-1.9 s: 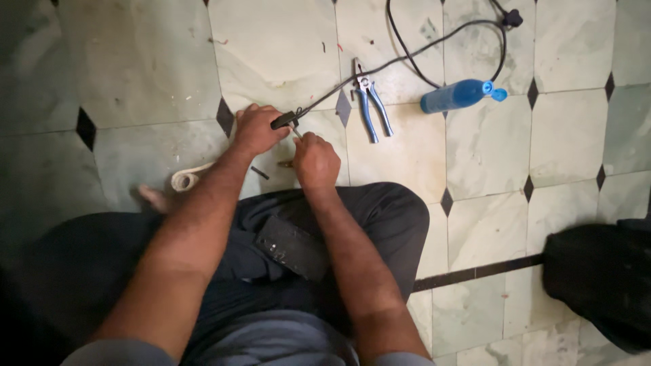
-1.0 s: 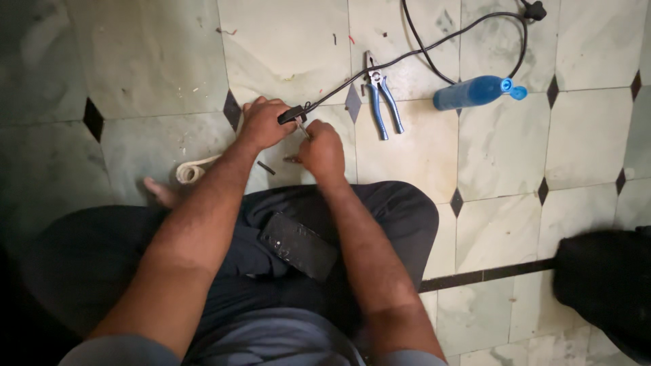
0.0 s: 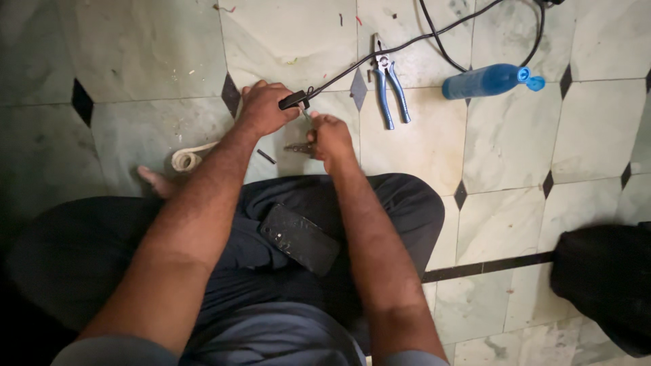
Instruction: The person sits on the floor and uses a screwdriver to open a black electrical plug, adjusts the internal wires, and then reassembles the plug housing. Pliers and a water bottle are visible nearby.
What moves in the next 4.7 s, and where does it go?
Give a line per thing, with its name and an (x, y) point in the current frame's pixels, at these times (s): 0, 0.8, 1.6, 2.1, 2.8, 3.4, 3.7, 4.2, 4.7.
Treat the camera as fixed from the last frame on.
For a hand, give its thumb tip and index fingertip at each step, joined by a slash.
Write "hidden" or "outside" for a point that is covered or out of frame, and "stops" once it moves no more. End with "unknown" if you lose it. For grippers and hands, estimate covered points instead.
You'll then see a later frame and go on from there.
immersion heater with black plug housing and cord: (293, 100) (294, 108) (291, 110) (294, 111) stops
small green-handled screwdriver: (309, 119) (308, 113) (309, 109) hidden hidden hidden (326, 98) (339, 86) (335, 88)
left hand: (297, 113)/(296, 106) (298, 115)/(297, 106) (285, 97)/(286, 103) (287, 108)/(291, 100) stops
right hand: (308, 118)/(315, 114) (311, 116)/(307, 114) (312, 125)/(308, 113) (315, 109)/(316, 103) (321, 102)/(323, 99) (321, 104)/(323, 101) (327, 103)/(329, 92) (335, 84)/(343, 84) (331, 82)/(338, 82)

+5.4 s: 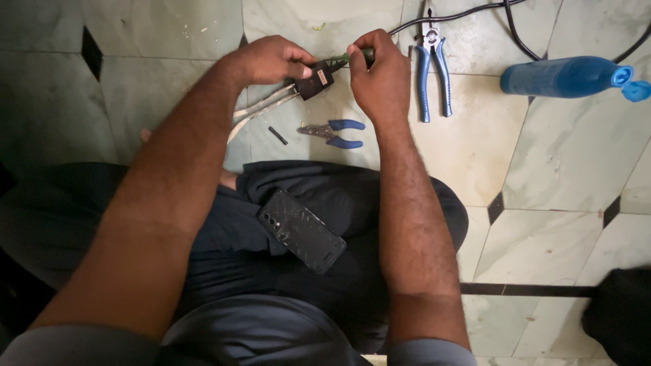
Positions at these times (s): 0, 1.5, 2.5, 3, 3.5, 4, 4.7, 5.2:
small green-handled screwdriver: (355, 56) (355, 55) (340, 64) (331, 72) (316, 79) (304, 78) (312, 76) hidden
left hand: (307, 76)/(314, 64) (290, 98)/(321, 53) (309, 86)/(316, 65) (319, 82)/(307, 72) stops
right hand: (351, 47)/(359, 47) (353, 46)/(359, 46) (338, 51)/(347, 52) (320, 68)/(326, 66) (318, 71)/(328, 79) (304, 91)/(307, 77) (315, 72)/(328, 83) (310, 79)/(307, 70)

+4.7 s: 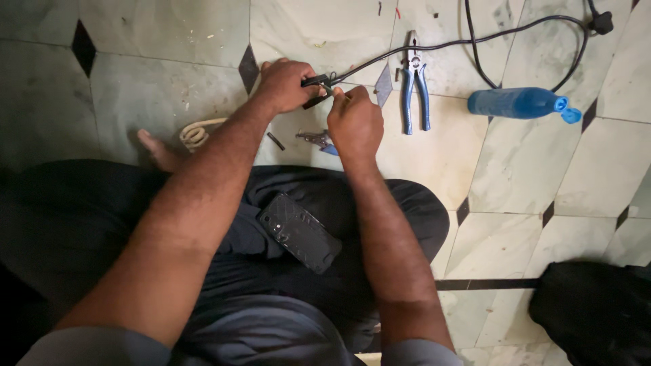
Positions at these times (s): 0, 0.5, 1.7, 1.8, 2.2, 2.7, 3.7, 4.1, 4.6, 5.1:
immersion heater with black plug housing and cord: (316, 88) (315, 87) (315, 84) (315, 84) (314, 89) (314, 90) (316, 93) (322, 88) (330, 97) (328, 96)
left hand: (322, 94)/(311, 86) (322, 93)/(312, 86) (320, 97)/(316, 79) (320, 99)/(316, 77) (321, 101)/(316, 89) (318, 103)/(315, 89) (318, 87)/(320, 85) (322, 84)/(326, 81) (332, 96)/(333, 93) (334, 100)/(336, 89)
right hand: (337, 89)/(345, 99) (334, 96)/(331, 88) (334, 80)/(340, 90) (332, 86)/(336, 89) (335, 98)/(336, 95) (333, 93)/(342, 103) (324, 88)/(334, 96) (332, 92)/(339, 94) (340, 102)/(345, 102) (334, 98)/(335, 96)

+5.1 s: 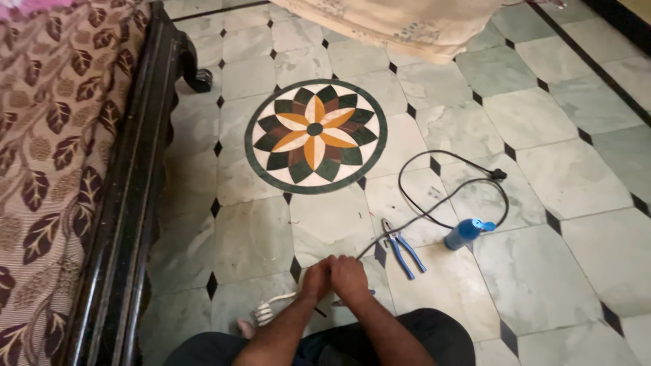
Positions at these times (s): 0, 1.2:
left hand: (338, 270)/(339, 263) (331, 274)/(329, 253)
right hand: (333, 266)/(334, 265) (341, 260)/(343, 255)

